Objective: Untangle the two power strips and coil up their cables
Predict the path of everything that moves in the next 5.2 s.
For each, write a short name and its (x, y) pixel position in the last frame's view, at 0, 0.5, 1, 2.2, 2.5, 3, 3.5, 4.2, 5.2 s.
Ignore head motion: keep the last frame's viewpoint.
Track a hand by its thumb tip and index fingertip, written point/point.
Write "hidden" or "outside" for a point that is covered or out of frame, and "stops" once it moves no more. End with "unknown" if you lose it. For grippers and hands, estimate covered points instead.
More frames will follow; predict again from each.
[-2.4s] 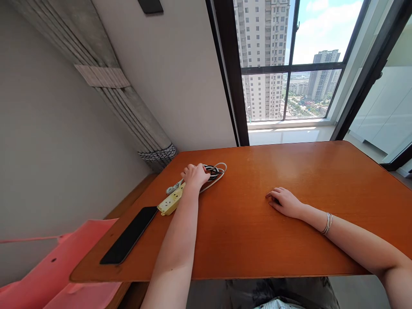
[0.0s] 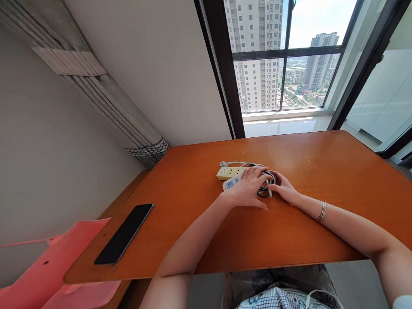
left hand: (267, 207)/(272, 181) (269, 193)/(265, 184) (266, 195)/(265, 179) (266, 188)/(265, 172) (265, 187)/(265, 169) (267, 185)/(264, 166) (264, 182)/(262, 169) (264, 181)/(263, 161) (259, 174)/(258, 163)
right hand: (265, 185)/(265, 173) (265, 190)/(264, 170) (262, 192)/(265, 168) (266, 189)/(265, 166) (265, 188)/(265, 166) (268, 188)/(267, 164) (266, 186)/(265, 165) (268, 184)/(271, 168) (268, 177)/(269, 171)

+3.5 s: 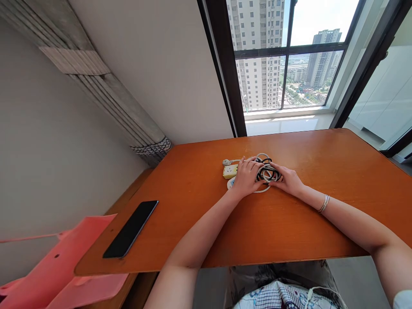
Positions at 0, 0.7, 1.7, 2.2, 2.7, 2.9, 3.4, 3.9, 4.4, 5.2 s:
yellow power strip with black cable: (231, 171) (233, 169) (232, 167) (235, 167) (237, 170) (241, 168) (246, 166) (237, 156) (223, 144) (261, 171)
white power strip with white cable: (230, 184) (232, 182) (233, 184) (233, 185) (245, 183) stops
left hand: (267, 180)/(264, 166) (266, 178)/(265, 159) (261, 171)/(261, 161) (266, 171)/(260, 160) (258, 167)/(259, 161) (255, 171)/(254, 162) (248, 170)/(246, 162) (234, 154)/(232, 152) (215, 141)/(228, 139) (259, 175)/(265, 159)
right hand: (268, 183)/(268, 163) (270, 181)/(274, 166) (271, 175)/(271, 168) (284, 159)/(281, 158) (311, 140)/(306, 136) (324, 137)/(316, 135) (319, 142)/(323, 138) (314, 151)/(311, 147) (290, 165)/(285, 153) (306, 120)/(308, 121)

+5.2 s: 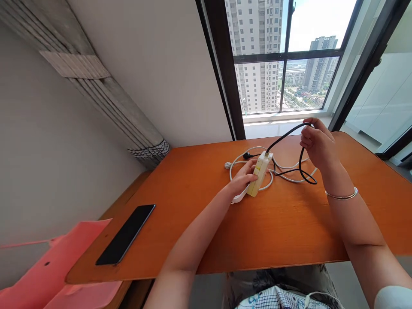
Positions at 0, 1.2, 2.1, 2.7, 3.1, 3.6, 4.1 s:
yellow power strip with black cable: (259, 174) (246, 187) (256, 198) (257, 207) (257, 209) (250, 209) (250, 195)
left hand: (257, 179)/(263, 163) (214, 133)/(220, 146) (262, 164)/(269, 173) (255, 153)/(256, 171) (237, 142)/(236, 164) (204, 138)/(212, 160) (203, 133)/(215, 155)
right hand: (303, 125)/(305, 125) (265, 174)/(263, 162) (268, 171)/(270, 149) (276, 159)/(268, 147) (272, 156)/(262, 162) (258, 178)/(250, 180) (289, 148)/(280, 141)

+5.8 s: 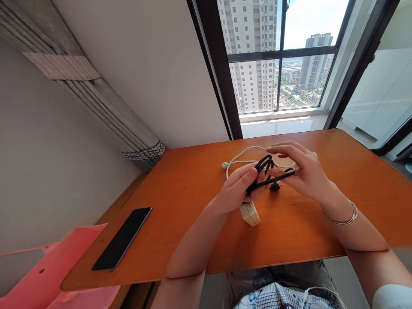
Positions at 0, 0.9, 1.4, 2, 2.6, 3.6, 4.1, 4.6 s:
yellow power strip with black cable: (250, 213) (248, 216) (248, 216) (252, 212) (250, 214) (242, 193) (242, 199) (254, 212)
left hand: (257, 168)/(256, 185) (256, 154)/(254, 172) (252, 150)/(255, 171) (249, 145)/(245, 166) (252, 153)/(255, 176) (176, 134)/(202, 159) (235, 154)/(238, 161) (258, 169)/(263, 182)
right hand: (268, 172)/(264, 152) (270, 161)/(259, 161) (266, 174)/(258, 162) (270, 179)/(267, 163) (265, 158)/(259, 155) (253, 187)/(245, 170) (261, 181)/(251, 183) (262, 201)/(253, 199)

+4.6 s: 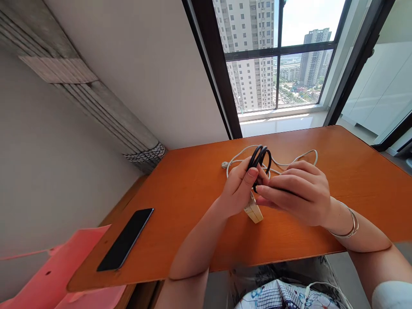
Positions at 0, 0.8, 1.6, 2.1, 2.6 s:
yellow power strip with black cable: (254, 210) (255, 219) (255, 217) (252, 202) (273, 164)
left hand: (257, 167)/(263, 180) (277, 186)/(274, 181) (235, 140)/(250, 155) (187, 142)/(201, 147) (236, 139)/(242, 152)
right hand: (262, 198)/(253, 197) (290, 185)/(278, 142) (270, 151)/(254, 151) (251, 191)/(242, 184) (268, 175)/(260, 167)

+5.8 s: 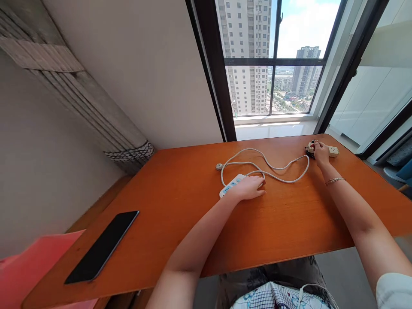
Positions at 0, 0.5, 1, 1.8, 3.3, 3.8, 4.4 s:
white power strip with white cable: (232, 185) (236, 190) (227, 193) (239, 169) (250, 198) (257, 208) (259, 219)
left hand: (264, 192)/(262, 190) (246, 171)/(247, 171) (251, 166)/(249, 170) (199, 134)/(210, 146) (249, 158)/(244, 171) (249, 161)/(249, 172) (241, 151)/(236, 172)
right hand: (310, 139)/(306, 146) (263, 173)/(262, 172) (263, 157)/(260, 156) (266, 158)/(264, 150) (273, 159)/(267, 144) (273, 147)/(260, 158) (269, 152)/(254, 153)

